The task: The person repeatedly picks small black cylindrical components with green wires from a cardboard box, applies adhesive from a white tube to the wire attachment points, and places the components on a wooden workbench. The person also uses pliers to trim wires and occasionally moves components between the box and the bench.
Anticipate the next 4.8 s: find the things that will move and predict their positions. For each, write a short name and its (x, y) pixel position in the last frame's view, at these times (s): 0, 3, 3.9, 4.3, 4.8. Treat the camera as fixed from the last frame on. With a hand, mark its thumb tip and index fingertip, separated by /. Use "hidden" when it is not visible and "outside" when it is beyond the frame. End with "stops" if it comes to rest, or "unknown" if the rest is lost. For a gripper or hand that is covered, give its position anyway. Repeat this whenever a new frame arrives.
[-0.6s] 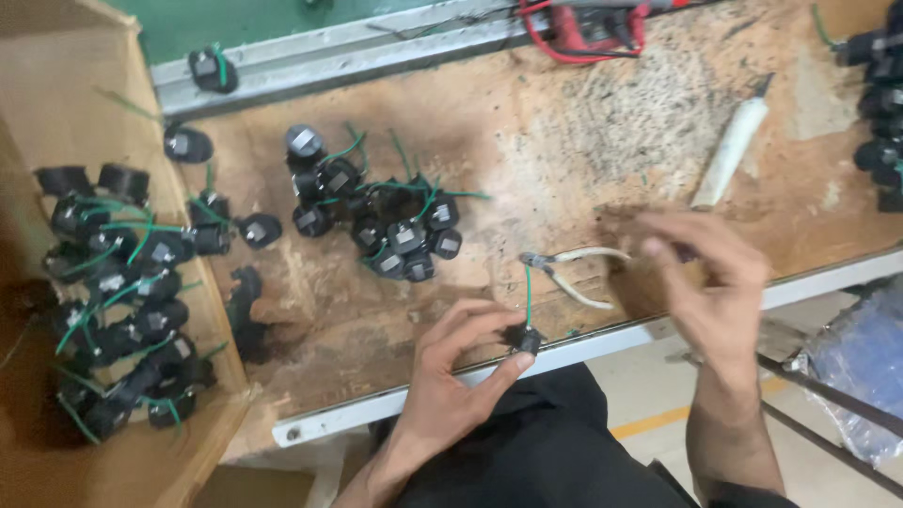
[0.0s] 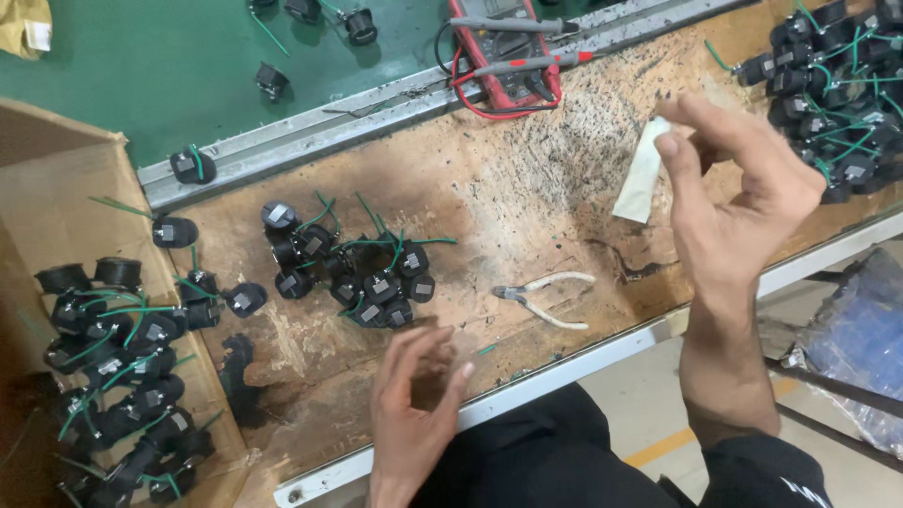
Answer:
handful of black components with green wires: hidden (512, 300) (526, 319) (533, 329) (523, 333)
black component with green wire: (420, 288) (420, 288) (461, 287) (523, 334) (516, 327)
right hand: (670, 134)/(687, 107) (497, 312)/(507, 281) (461, 320)/(457, 289) (499, 353)/(501, 315) (492, 353)/(492, 317)

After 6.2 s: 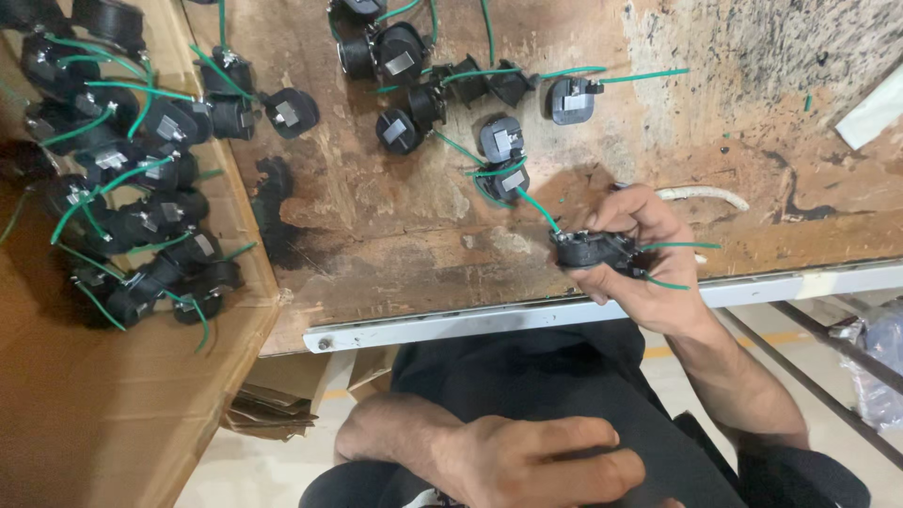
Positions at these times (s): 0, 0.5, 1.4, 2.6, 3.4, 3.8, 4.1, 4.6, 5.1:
handful of black components with green wires: (621, 254) (598, 255) (616, 307) (607, 293) (624, 309) (669, 302) (686, 295) (672, 278) (667, 269)
black component with green wire: (505, 179) (505, 179) (594, 286) (572, 290) (595, 293) (652, 268) (676, 269) hidden hidden
black component with green wire: (570, 100) (570, 100) (570, 100) (570, 100) (570, 100) (570, 100) (578, 137) (595, 165) (630, 254)
left hand: (604, 461)/(666, 493) (603, 463)/(668, 492) (576, 305)/(578, 242) (598, 314)/(569, 254) (597, 316)/(602, 264) (584, 217)/(577, 133) (573, 191)/(564, 113) (596, 200)/(586, 150) (652, 287)/(622, 225)
right hand: (577, 267)/(603, 229) (542, 286)/(559, 236) (623, 254)/(585, 265) (604, 291)/(567, 274) (629, 285)/(573, 274) (678, 351)/(643, 296) (732, 328)/(671, 313) (629, 255)/(650, 242) (624, 285)/(645, 231)

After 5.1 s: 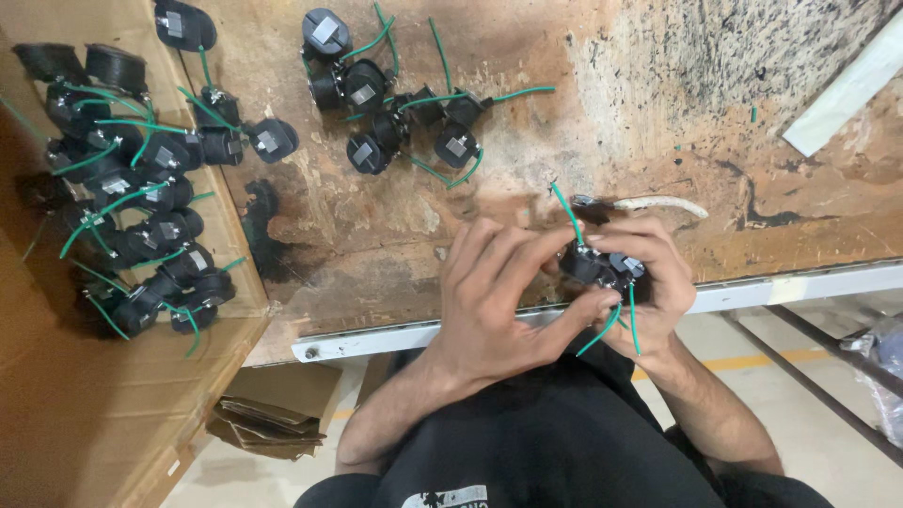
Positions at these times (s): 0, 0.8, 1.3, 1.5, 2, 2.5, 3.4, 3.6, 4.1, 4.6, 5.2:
handful of black components with green wires: (624, 277) (617, 277) (598, 268) (599, 266) (594, 264) (595, 263) (593, 269) (591, 269) (590, 269) (587, 261) (585, 259)
black component with green wire: (454, 145) (465, 166) (473, 189) (480, 204) (519, 248) (527, 255) (568, 281) (565, 279) (567, 279) (572, 274) (581, 271)
black component with green wire: (464, 110) (464, 110) (464, 110) (464, 110) (464, 110) (464, 110) (480, 135) (513, 179) (544, 233) (558, 228) (557, 223)
black component with green wire: (425, 106) (425, 106) (425, 106) (425, 106) (425, 106) (425, 106) (425, 106) (425, 106) (425, 106) (430, 132) (432, 162)
left hand: (601, 293)/(567, 235) (475, 210)/(467, 148) (482, 226)/(459, 157) (478, 227)/(476, 175) (555, 270)/(514, 213) (562, 275)/(523, 227) (470, 183)/(485, 112) (497, 209)/(498, 164) (544, 259)/(534, 202) (458, 176)/(433, 127) (438, 206)/(440, 138)
right hand: (584, 293)/(604, 241) (575, 285)/(603, 244) (645, 230)/(576, 216) (643, 228)/(578, 212) (644, 224)/(571, 208) (641, 226)/(569, 207) (647, 224)/(573, 208) (643, 225)/(571, 206) (644, 224)/(570, 203) (645, 223)/(572, 194) (651, 218)/(574, 189)

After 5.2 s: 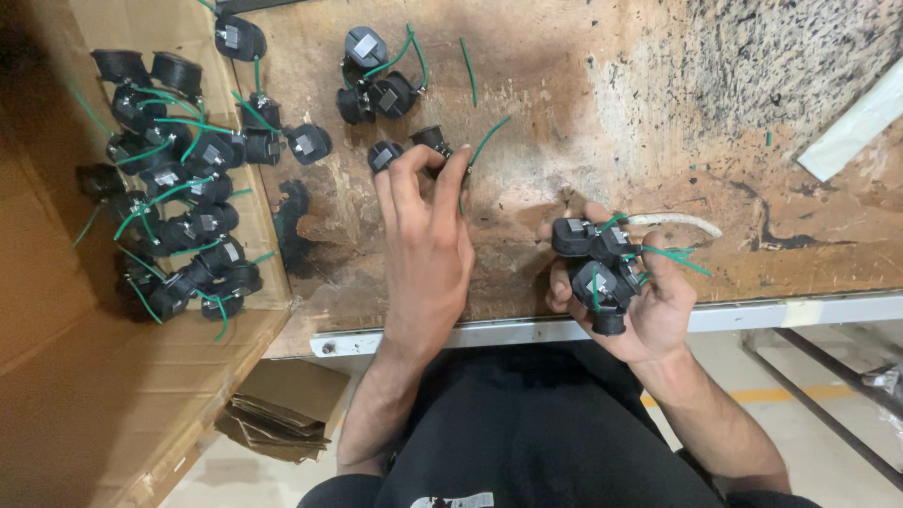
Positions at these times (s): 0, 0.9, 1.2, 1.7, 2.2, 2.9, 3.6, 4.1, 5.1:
white adhesive tube: (852, 124) (852, 124) (852, 124) (852, 124) (852, 124) (733, 271) (708, 268) (697, 259) (777, 76)
handful of black components with green wires: (597, 272) (598, 270) (598, 269) (735, 260) hidden hidden hidden hidden hidden
black component with green wire: (571, 236) (571, 229) (571, 228) (732, 209) hidden hidden hidden hidden hidden
black component with green wire: (454, 172) (527, 221) (533, 228) (528, 223) (526, 228) (529, 236) (524, 248) (525, 254) hidden
left hand: (458, 213)/(463, 150) (537, 247)/(516, 192) (539, 256)/(521, 198) (536, 258)/(520, 192) (540, 253)/(535, 211) (549, 263)/(543, 201) (557, 274)/(552, 208) (553, 277)/(550, 216) (404, 200)/(339, 116)
right hand: (664, 236)/(588, 205) (663, 237)/(582, 200) (665, 239)/(582, 198) (740, 277)/(762, 227) (859, 182)/outside (820, 300)/(764, 277) (791, 301)/(727, 255) (716, 284)/(739, 235) (728, 123)/(737, 81)

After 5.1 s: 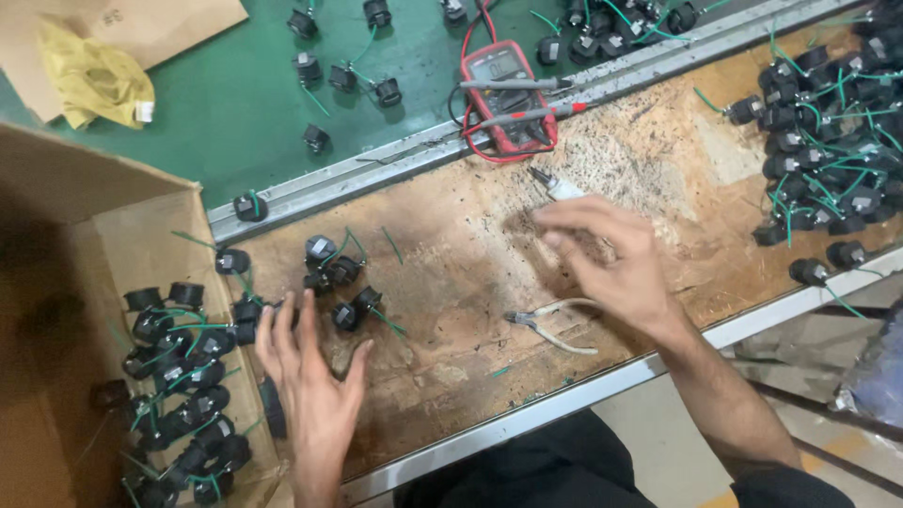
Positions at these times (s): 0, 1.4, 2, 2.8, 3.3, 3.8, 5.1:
large cardboard box: (99, 325) (99, 325) (99, 325) (99, 325) (99, 325) (17, 424) (16, 436)
pile of black components with green wires: (181, 395) (181, 395) (240, 389) (295, 373) (283, 376) (283, 376) (345, 329)
left hand: (366, 344)/(309, 294) (350, 428)/(338, 429) (357, 414)/(307, 421) (399, 372)/(323, 340) (319, 473)/outside (317, 446)/(304, 431) (311, 444)/(305, 438)
right hand: (551, 237)/(539, 215) (131, 482)/(111, 483) (288, 360)/(186, 303) (406, 372)/(353, 290) (149, 355)/(81, 309) (163, 458)/(100, 439) (319, 376)/(278, 341)

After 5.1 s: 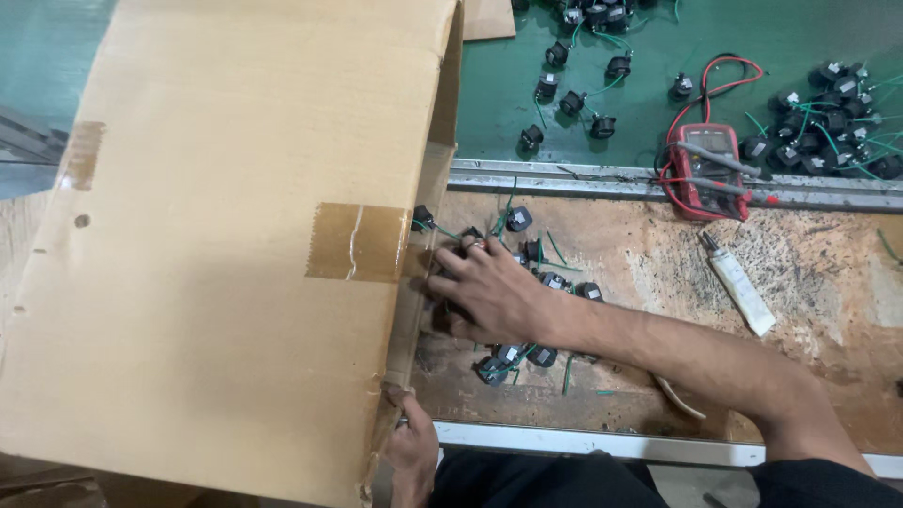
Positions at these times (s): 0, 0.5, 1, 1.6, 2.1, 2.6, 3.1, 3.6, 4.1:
large cardboard box: (226, 261) (271, 277) (238, 320) (217, 338) (220, 304) (291, 304) stops
pile of black components with green wires: (501, 296) (511, 299) (511, 299) (511, 299) (511, 299) (511, 299) (520, 304) (524, 286) (519, 290)
black component with green wire: hidden (591, 353) (591, 353) (591, 353) (591, 353) (591, 353) (591, 353) (591, 353) (660, 430)
left hand: (399, 385)/(395, 378) (468, 436)/(474, 429) (409, 407)/(335, 436) (404, 400)/(395, 390) (379, 404)/(337, 406) (484, 441)/(465, 384) (499, 405)/(468, 346) (508, 367)/(485, 314) (564, 432)/(565, 395)
right hand: (456, 326)/(435, 283) (650, 373)/(664, 317) (623, 358)/(617, 323) (347, 363)/(313, 351) (406, 271)/(381, 236) (654, 325)/(653, 292) (615, 377)/(613, 332) (608, 366)/(597, 328) (652, 449)/(668, 412)

